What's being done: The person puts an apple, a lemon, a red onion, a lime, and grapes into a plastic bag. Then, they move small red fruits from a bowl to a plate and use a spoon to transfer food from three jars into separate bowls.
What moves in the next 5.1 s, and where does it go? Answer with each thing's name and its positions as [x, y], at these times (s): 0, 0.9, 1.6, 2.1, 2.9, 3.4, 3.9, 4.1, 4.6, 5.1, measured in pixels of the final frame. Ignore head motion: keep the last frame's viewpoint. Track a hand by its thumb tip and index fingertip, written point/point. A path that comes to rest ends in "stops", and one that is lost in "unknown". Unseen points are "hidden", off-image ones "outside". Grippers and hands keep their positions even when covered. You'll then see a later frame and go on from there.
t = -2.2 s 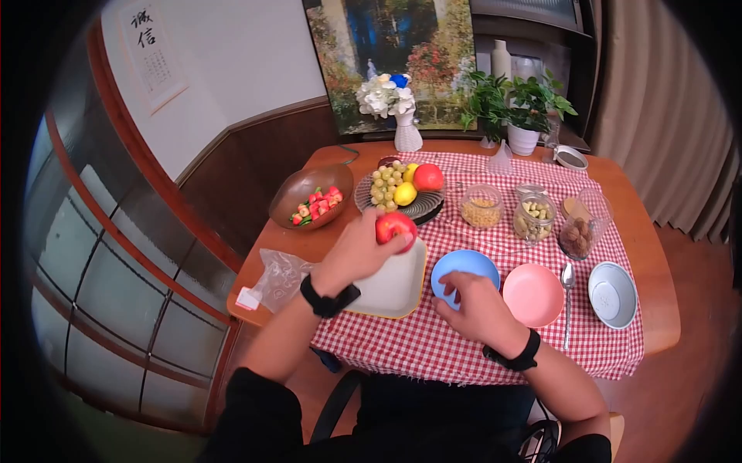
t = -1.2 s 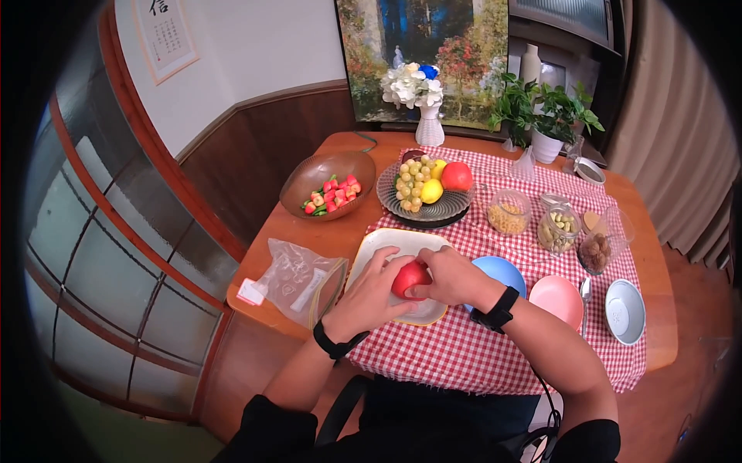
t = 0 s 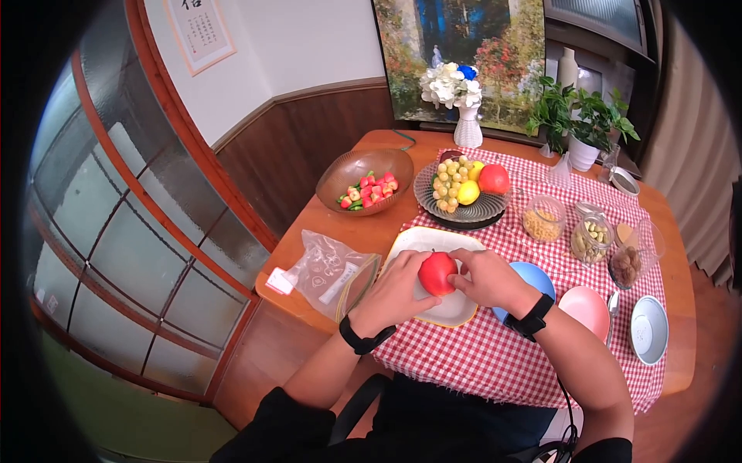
left hand: [439, 300]/[431, 255] [426, 272]/[420, 270] [432, 297]/[430, 257] [433, 274]/[420, 264] [435, 284]/[423, 264] [434, 285]/[429, 256] [434, 290]/[425, 262] [438, 294]/[432, 258] [437, 297]/[436, 258] [436, 288]/[432, 261]
right hand: [453, 282]/[455, 259] [449, 304]/[441, 260] [449, 294]/[450, 261] [444, 295]/[445, 254] [449, 302]/[449, 262] [448, 291]/[454, 254] [448, 294]/[444, 258] [450, 296]/[447, 254] stops

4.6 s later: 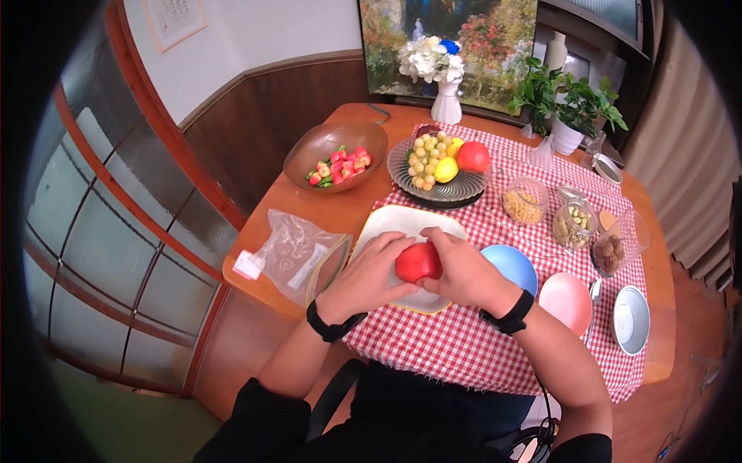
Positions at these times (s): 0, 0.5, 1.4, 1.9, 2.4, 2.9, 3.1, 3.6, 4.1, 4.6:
red apple: [419, 263] [416, 264] [421, 251] [416, 257] [416, 260] [418, 251] [417, 256] [418, 258] [425, 254] [332, 250]
clear plastic zip bag: [304, 256] [304, 256] [304, 256] [304, 256] [304, 256] [304, 256] [304, 256] [304, 256] [304, 256] [299, 231]
left hand: [413, 283]/[413, 241] [413, 273]/[408, 243] [399, 276]/[389, 255] [396, 270]/[395, 241] [407, 272]/[399, 244] [391, 269]/[392, 249] [399, 268]/[404, 235] [394, 267]/[391, 252] [340, 274]/[331, 256] [299, 243]/[297, 239]
right hand: [427, 283]/[425, 241] [432, 284]/[418, 246] [428, 273]/[434, 234] [426, 269]/[432, 236] [426, 280]/[425, 238] [425, 271]/[429, 235] [423, 270]/[427, 240] [429, 280]/[426, 237] [424, 273]/[431, 231] [341, 275]/[348, 221]

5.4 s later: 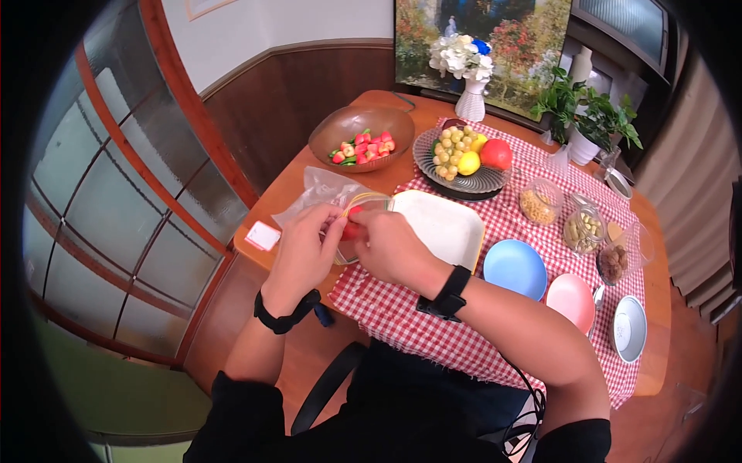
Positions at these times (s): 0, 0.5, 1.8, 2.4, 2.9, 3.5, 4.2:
red apple: [352, 223] [341, 233] hidden [316, 209] stops
red apple: [496, 154] [496, 154] [496, 154] [493, 154] [493, 154] [439, 241] [440, 245]
clear plastic zip bag: [330, 200] [339, 224] [335, 242] [318, 226] stops
left hand: [342, 219]/[339, 217] [321, 214]/[317, 211] [334, 220]/[341, 211] [399, 262]/[395, 252] [399, 256]/[395, 249] [437, 267]/[438, 227] [432, 258]/[431, 227]
right hand: [357, 241]/[361, 229] [358, 263]/[362, 267] [403, 246]/[401, 233] [499, 169]/[502, 141] [489, 171]/[503, 141] [423, 250]/[452, 229] [443, 265]/[447, 230]

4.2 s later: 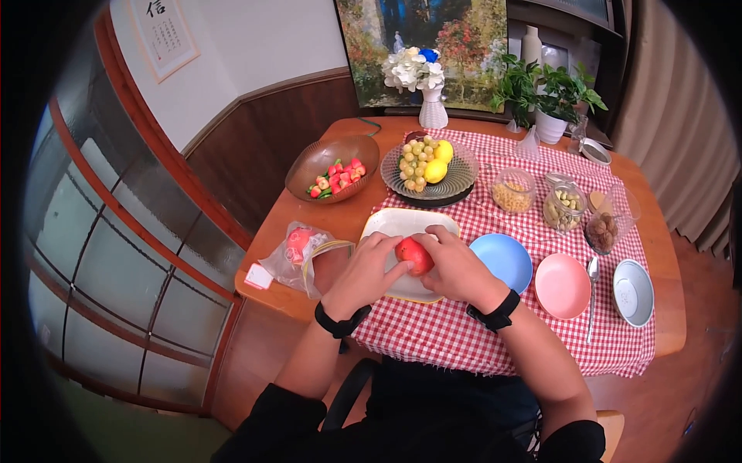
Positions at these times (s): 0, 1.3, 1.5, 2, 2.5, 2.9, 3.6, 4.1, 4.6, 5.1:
left hand: [409, 267]/[402, 239] [410, 274]/[407, 241] [411, 280]/[408, 244] [411, 275]/[407, 239] [410, 279]/[407, 243] [411, 271]/[404, 246] [417, 287]/[414, 246] [413, 275]/[403, 238] [417, 264]/[410, 239] [412, 258]/[409, 238]

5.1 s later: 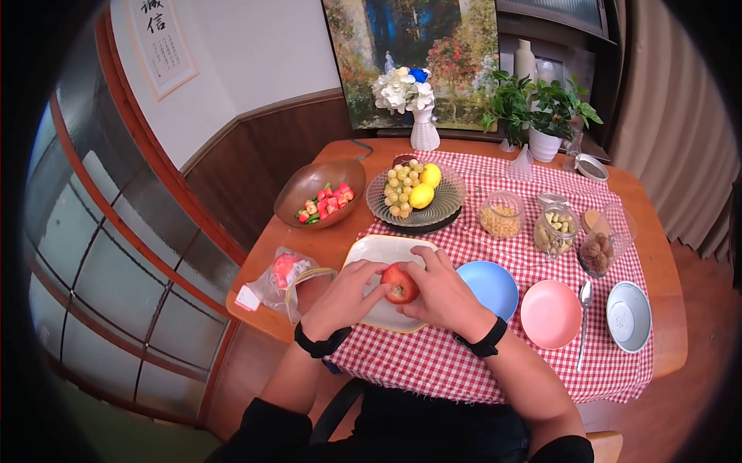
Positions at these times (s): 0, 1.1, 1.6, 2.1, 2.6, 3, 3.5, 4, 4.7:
left hand: [389, 288]/[387, 267] [397, 298]/[388, 265] [399, 312]/[395, 271] [393, 301]/[383, 273] [397, 309]/[395, 271] [397, 306]/[390, 270] [394, 307]/[393, 268] [390, 296]/[388, 267] [398, 307]/[391, 269]
right hand: [404, 299]/[403, 263] [404, 298]/[400, 267] [401, 301]/[410, 278] [407, 305]/[401, 268] [404, 301]/[408, 274] [411, 306]/[402, 267] [406, 305]/[405, 269] [406, 305]/[406, 273] [408, 303]/[399, 275]

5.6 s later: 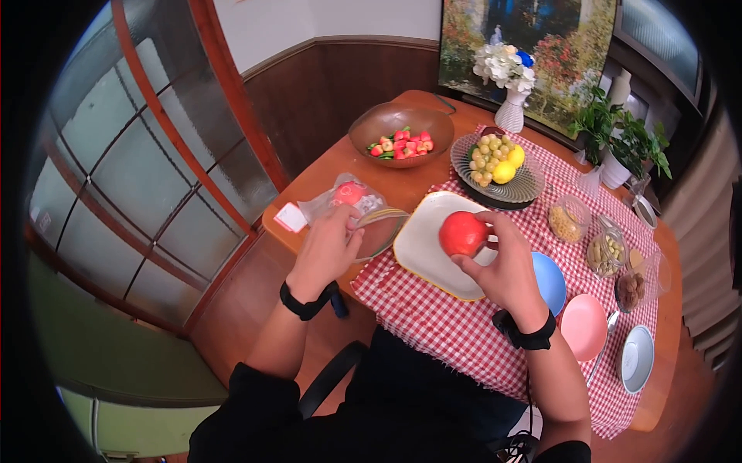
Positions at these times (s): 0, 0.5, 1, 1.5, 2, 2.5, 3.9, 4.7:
red apple: [463, 235] [381, 224] [375, 234] [372, 238] [358, 224] [364, 211] stops
clear plastic zip bag: [351, 210] [327, 216] [332, 216] [341, 224] [340, 212] [346, 208] [353, 207] [353, 207]
yellow lemon: [503, 172] [503, 172] [503, 172] [503, 172] [503, 172] [503, 172] [504, 176] [457, 251]
left hand: [360, 231]/[354, 218] [364, 209]/[363, 207] [370, 218]/[371, 213] [363, 247]/[370, 206] [351, 215]/[349, 204] [361, 229]/[360, 211] [410, 272]/[405, 266] [451, 266]/[461, 237]
right hand: [462, 256]/[478, 219] [374, 240]/[390, 218] [393, 219]/[401, 207] [393, 222]/[396, 216] [381, 231]/[379, 228] [388, 229]/[387, 231] [500, 184]/[517, 168] [448, 253]/[472, 246]

